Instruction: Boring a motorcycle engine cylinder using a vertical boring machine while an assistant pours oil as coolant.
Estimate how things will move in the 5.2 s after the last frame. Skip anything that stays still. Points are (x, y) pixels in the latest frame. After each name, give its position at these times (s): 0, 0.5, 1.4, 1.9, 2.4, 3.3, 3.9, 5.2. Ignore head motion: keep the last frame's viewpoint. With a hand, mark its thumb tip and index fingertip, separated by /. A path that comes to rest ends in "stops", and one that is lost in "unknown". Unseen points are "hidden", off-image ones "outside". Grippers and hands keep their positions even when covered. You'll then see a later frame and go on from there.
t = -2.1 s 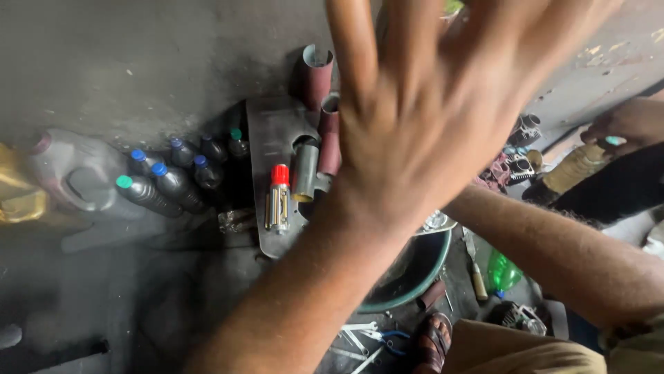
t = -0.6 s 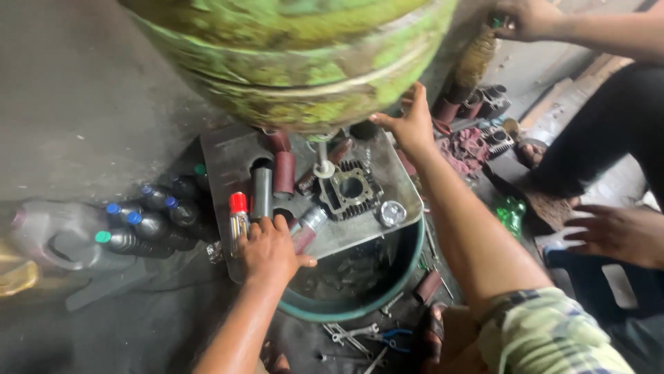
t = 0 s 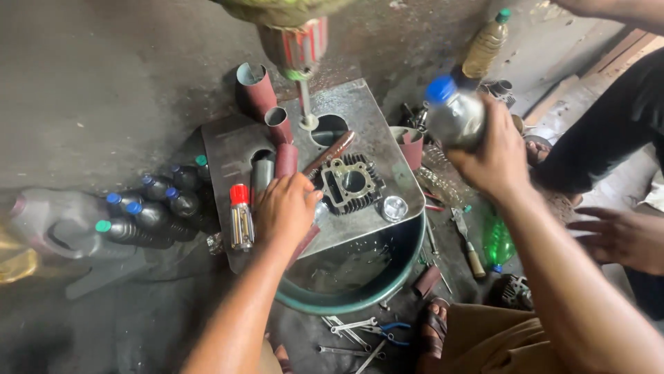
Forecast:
blue-capped plastic bottle of dark oil: (462, 123) (495, 224) (499, 216) (495, 212) (508, 219) (522, 224) (509, 210) (505, 211)
small silver piston: (393, 209) (393, 209) (393, 209) (393, 209) (393, 209) (400, 191) (360, 174) (338, 183)
left hand: (320, 197)/(306, 189) (368, 218)/(349, 172) (378, 209)/(368, 169) (372, 186)/(344, 153) (348, 178)/(345, 182) (390, 207)/(396, 180) (361, 190)/(363, 168) (360, 166)/(350, 162)
right hand: (449, 153)/(482, 96) (463, 221)/(456, 180) (468, 205)/(464, 181) (466, 203)/(459, 169) (477, 206)/(469, 188) (492, 216)/(480, 187) (474, 202)/(464, 174) (469, 207)/(468, 183)

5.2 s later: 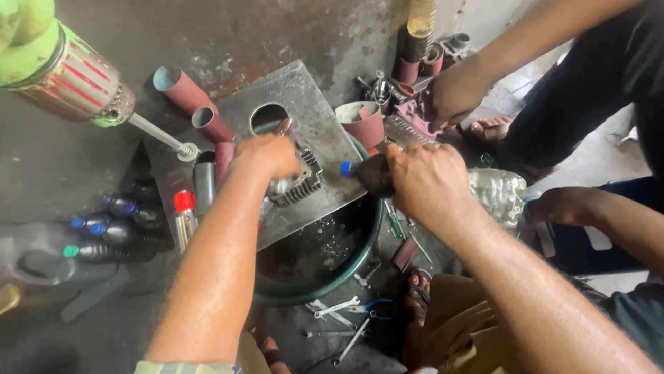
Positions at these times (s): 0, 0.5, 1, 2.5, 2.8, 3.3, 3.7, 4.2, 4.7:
blue-capped plastic bottle of dark oil: (438, 185) (395, 133) (395, 133) (306, 76) stops
small silver piston: (278, 185) (290, 163) (295, 168) hidden hidden hidden (299, 183) (303, 181) (306, 178)
oily brown wooden stick: (282, 129) (282, 129) (282, 129) (282, 129) (282, 129) (282, 129) (267, 157) (321, 201) (370, 242)
left hand: (301, 163)/(294, 160) (289, 161)/(289, 137) (301, 175)/(292, 142) (302, 183)/(291, 159) (298, 178)/(291, 145) (299, 173)/(294, 152) (276, 199)/(262, 179) (255, 202)/(249, 185) (310, 215)/(302, 184)
right hand: (405, 187)/(400, 162) (391, 167)/(411, 114) (394, 167)/(412, 110) (313, 177)/(321, 159) (311, 169)/(313, 159) (310, 173)/(315, 160) (282, 157)/(284, 141) (278, 186)/(275, 159) (402, 237)/(421, 233)

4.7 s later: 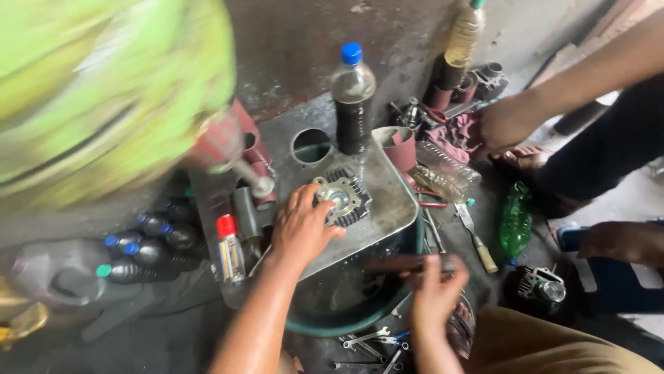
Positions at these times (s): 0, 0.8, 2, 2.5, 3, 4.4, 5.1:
small silver piston: (336, 197) (332, 189) (335, 206) (336, 206) (291, 185) stops
oily brown wooden stick: (407, 266) hidden hidden hidden (382, 249) (360, 171) (360, 171)
metal honing tool with red sandpaper wrap: (297, 261) (297, 261) (297, 261) (297, 261) (297, 261) (297, 255) (331, 246)
left hand: (342, 236)/(334, 204) (343, 228)/(333, 200) (346, 231)/(341, 229) (341, 217)/(332, 211) (296, 188)/(288, 185) (306, 255)/(286, 256) (339, 256)/(342, 227)
right hand: (432, 259)/(448, 255) (338, 213)/(331, 204) (341, 223)/(337, 210) (344, 216)/(336, 206) (400, 238)/(397, 235) (315, 288)/(333, 243) (364, 251)/(352, 239)

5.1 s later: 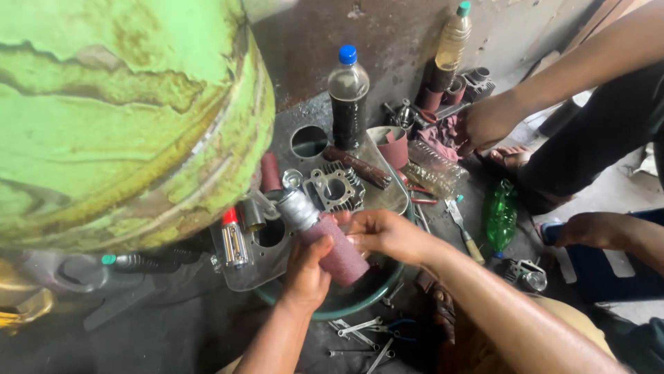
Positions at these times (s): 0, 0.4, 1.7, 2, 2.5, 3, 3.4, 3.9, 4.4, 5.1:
metal honing tool with red sandpaper wrap: (324, 237) (350, 267) (328, 238) (328, 242) (344, 266) (334, 181) (315, 186) (324, 180) (324, 173) (314, 187)
left hand: (331, 244)/(334, 220) (363, 284)/(362, 248) (359, 251)/(334, 223) (351, 259)/(339, 226) (355, 293)/(369, 256) (362, 209)/(335, 177) (337, 198)/(318, 171) (336, 198)/(322, 163) (334, 194)/(318, 154) (333, 202)/(322, 175)
right hand: (354, 242)/(344, 232) (335, 238)/(333, 201) (342, 235)/(348, 239) (341, 241)/(352, 226) (361, 274)/(323, 224) (349, 210)/(342, 156) (388, 182)/(391, 138) (363, 188)/(363, 158) (367, 178)/(350, 139) (310, 185)/(295, 163)

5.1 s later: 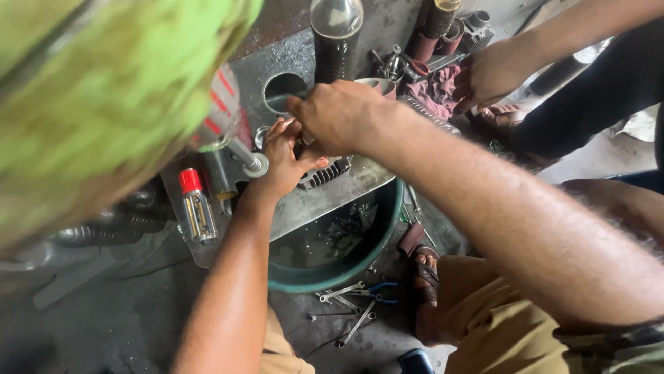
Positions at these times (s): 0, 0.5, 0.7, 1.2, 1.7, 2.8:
metal honing tool with red sandpaper wrap: (309, 143) (312, 148) (308, 151) (310, 152) hidden (347, 124)
green boring drill with red-striped nose and shaft: (114, 99) (114, 99) (114, 99) (114, 99) (202, 75) (189, 39)
left hand: (329, 162)/(317, 130) (334, 168)/(321, 136) (342, 165)/(313, 143) (328, 168)/(312, 138) (283, 143)/(273, 119) (305, 124)/(298, 108)
right hand: (307, 141)/(289, 114) (321, 149)/(300, 144) (315, 145)/(311, 138) (304, 134)/(326, 141) (312, 149)/(331, 117) (358, 148)/(358, 136)

